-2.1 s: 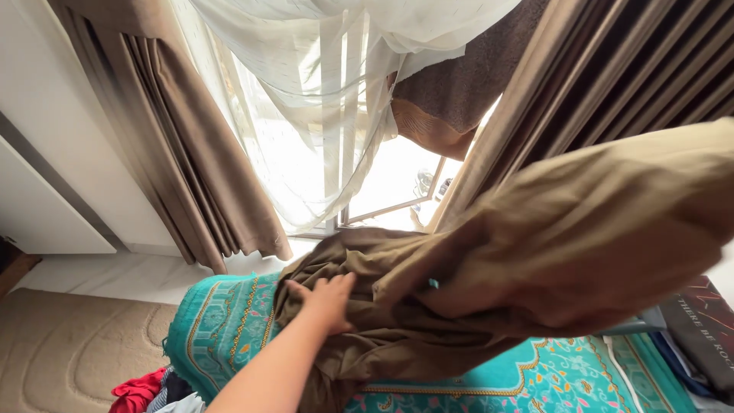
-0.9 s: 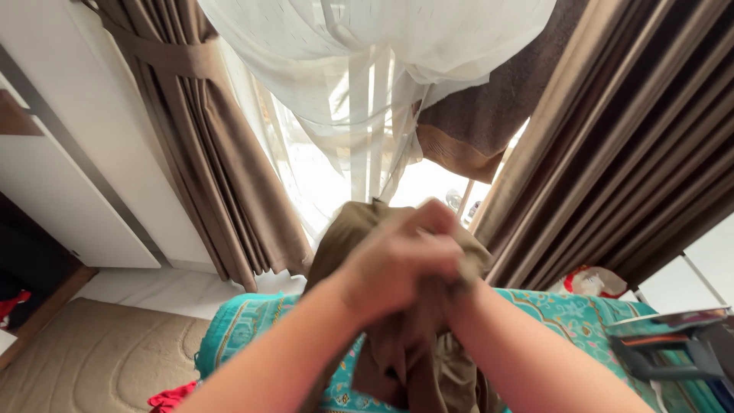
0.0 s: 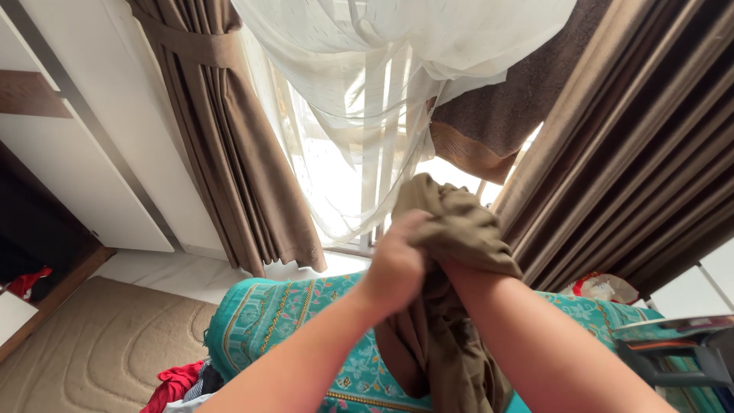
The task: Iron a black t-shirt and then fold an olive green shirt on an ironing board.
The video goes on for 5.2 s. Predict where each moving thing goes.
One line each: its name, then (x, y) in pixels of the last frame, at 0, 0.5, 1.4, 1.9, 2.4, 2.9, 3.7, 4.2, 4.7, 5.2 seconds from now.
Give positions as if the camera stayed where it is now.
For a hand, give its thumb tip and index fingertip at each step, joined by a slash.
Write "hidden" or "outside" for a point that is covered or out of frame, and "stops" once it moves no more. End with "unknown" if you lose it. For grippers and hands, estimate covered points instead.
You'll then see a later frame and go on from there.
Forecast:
olive green shirt: (442, 293) (475, 285) (420, 275) (411, 247) (389, 254) (401, 261) (413, 303) (380, 254) (376, 267) (382, 235)
left hand: (407, 246)/(432, 217) (462, 230)/(462, 207) (394, 146)/(371, 158) (336, 145)/(318, 156) (321, 157)/(360, 166) (345, 159)/(392, 161) (398, 248)/(385, 173) (386, 132)/(396, 103) (365, 169)/(358, 152) (360, 108)/(347, 89)
right hand: (421, 260)/(404, 254) (398, 222)/(377, 216) (480, 248)/(453, 249) outside/(719, 207) (601, 201)/(628, 184) (434, 235)/(417, 229) (459, 238)/(447, 215) (455, 344)/(460, 323) (487, 305)/(498, 277) (493, 248)/(515, 238)

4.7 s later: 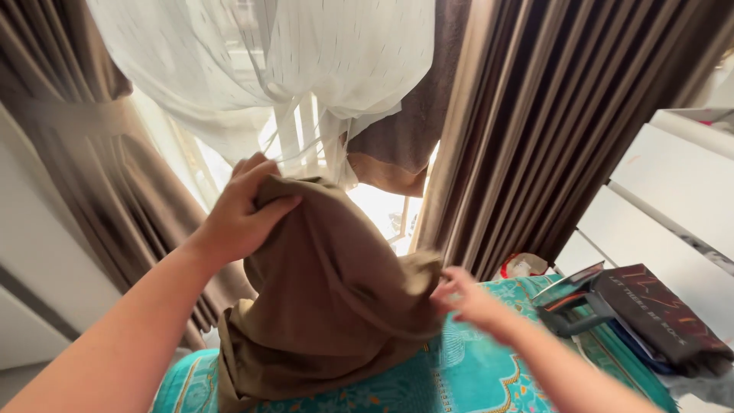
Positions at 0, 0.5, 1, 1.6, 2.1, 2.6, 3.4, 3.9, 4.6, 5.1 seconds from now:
olive green shirt: (327, 293) (327, 259) (383, 143) (381, 359) (380, 356) (389, 357) (412, 365) (401, 350) (406, 354) (399, 348)
left hand: (292, 201)/(282, 186) (276, 144)/(258, 128) (183, 106)/(184, 86) outside outside/(386, 405) outside outside (412, 408)/(400, 387) (403, 328)/(381, 322) (386, 327)/(382, 328)
right hand: (439, 299)/(441, 270) (433, 246)/(448, 232) (564, 94)/(572, 112) (526, 396)/(513, 384) (455, 404)/(453, 389) outside outside (460, 408)/(445, 385) (401, 325)/(402, 323) (396, 327)/(403, 323)

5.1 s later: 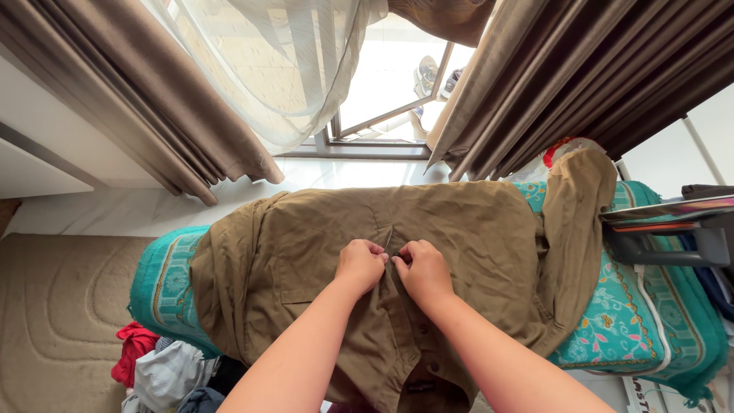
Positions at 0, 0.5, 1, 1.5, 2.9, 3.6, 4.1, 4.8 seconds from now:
olive green shirt: (396, 281) (394, 278) (394, 280) (397, 277) (402, 275) (407, 275) stops
left hand: (384, 256)/(380, 255) (383, 258)/(379, 257) (388, 256)/(385, 253) (396, 251)/(396, 251) (396, 251)/(392, 251) (399, 249)/(397, 250) stops
right hand: (396, 258)/(405, 255) (397, 255)/(399, 260) (398, 253)/(397, 258) (401, 249)/(400, 254) (404, 244)/(403, 249) (404, 242)/(402, 244) (404, 244)/(404, 238) (409, 247)/(419, 236)

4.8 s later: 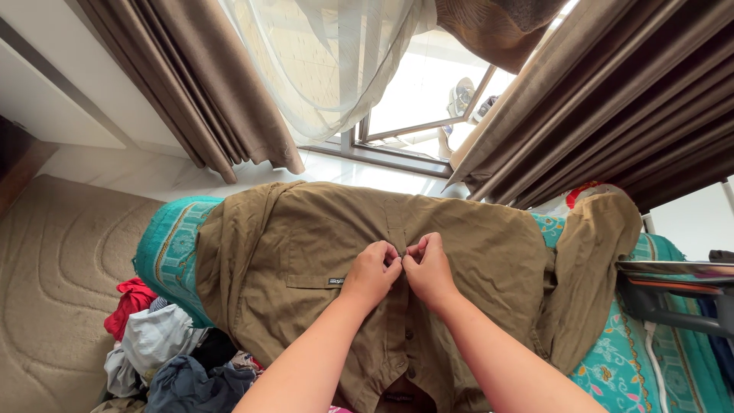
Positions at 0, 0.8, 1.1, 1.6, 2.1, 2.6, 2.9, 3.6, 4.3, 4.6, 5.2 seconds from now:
olive green shirt: (401, 281) (399, 287) (397, 293) (402, 289) (396, 291) (396, 289) (396, 290) (392, 299) (397, 291) stops
left hand: (399, 260)/(393, 259) (385, 275)/(379, 263) (395, 308)/(387, 280) (393, 292)/(391, 250) (396, 315)/(372, 273) (393, 304)/(372, 287) (392, 301)/(368, 286) (378, 297)/(372, 289) (388, 294)/(387, 289) (396, 295)/(392, 294) (398, 292)/(391, 296)
right hand: (407, 256)/(420, 247) (414, 270)/(416, 259) (410, 294)/(400, 257) (409, 295)/(403, 255) (405, 305)/(408, 285) (398, 295)/(401, 290) (398, 292)/(398, 295) (391, 298)/(396, 295) (397, 291)/(397, 285) (402, 290)/(401, 286) (399, 283)/(401, 279)

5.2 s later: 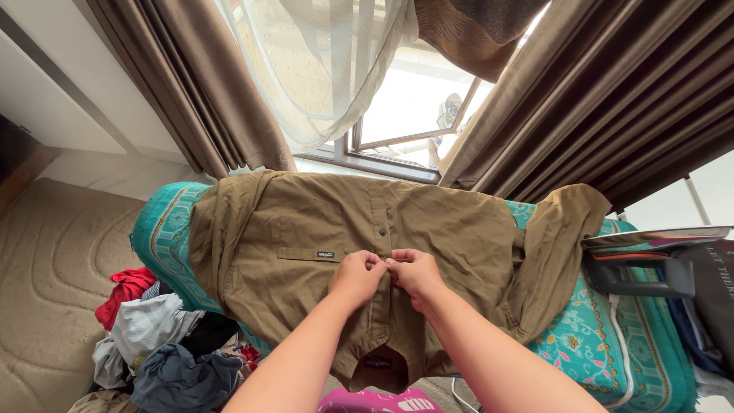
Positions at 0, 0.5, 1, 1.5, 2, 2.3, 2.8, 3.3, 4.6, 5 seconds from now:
olive green shirt: (385, 264) (386, 265) (386, 262) (386, 160) (353, 95) (363, 93) (360, 100) (378, 98) (550, 69) (555, 40)
left hand: (384, 263)/(379, 267) (371, 279)/(366, 275) (272, 322)/(285, 311) (228, 147)/(225, 128) (223, 12)/outside outside outside outside (352, 149)/(354, 142) (405, 133)/(390, 103)
right hand: (386, 259)/(388, 257) (405, 278)/(410, 266) (486, 340)/(476, 324) (534, 104)/(546, 97) (563, 33)/(572, 30) (567, 34)/(573, 38) (568, 42)/(571, 49) (573, 30)/(569, 43) outside outside

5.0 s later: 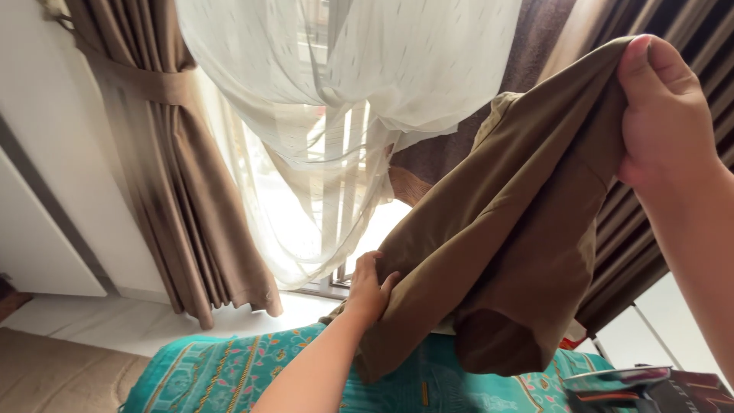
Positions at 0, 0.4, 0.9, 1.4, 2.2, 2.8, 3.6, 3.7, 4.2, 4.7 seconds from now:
olive green shirt: (505, 229) (517, 240) (474, 269) (408, 231) (400, 229) (398, 232) (420, 301) (414, 294) (412, 259) (403, 237)
left hand: (396, 278)/(382, 253) (376, 264)/(380, 261) (330, 197)/(326, 195) (278, 110)/(262, 109) (271, 128)/(275, 121) (303, 149)/(299, 148) (486, 188)/(492, 149) (487, 172)/(485, 139) (432, 74)/(406, 49) (270, 47)/(260, 51)
right hand: (636, 52)/(614, 67) (691, 62)/(659, 69) (639, 170)/(623, 174) (562, 202)/(570, 201) (578, 173)/(562, 165) (590, 149)/(569, 148) (524, 161)/(508, 142) (542, 210)/(530, 187) (519, 323)/(533, 318) (540, 197)/(562, 170)

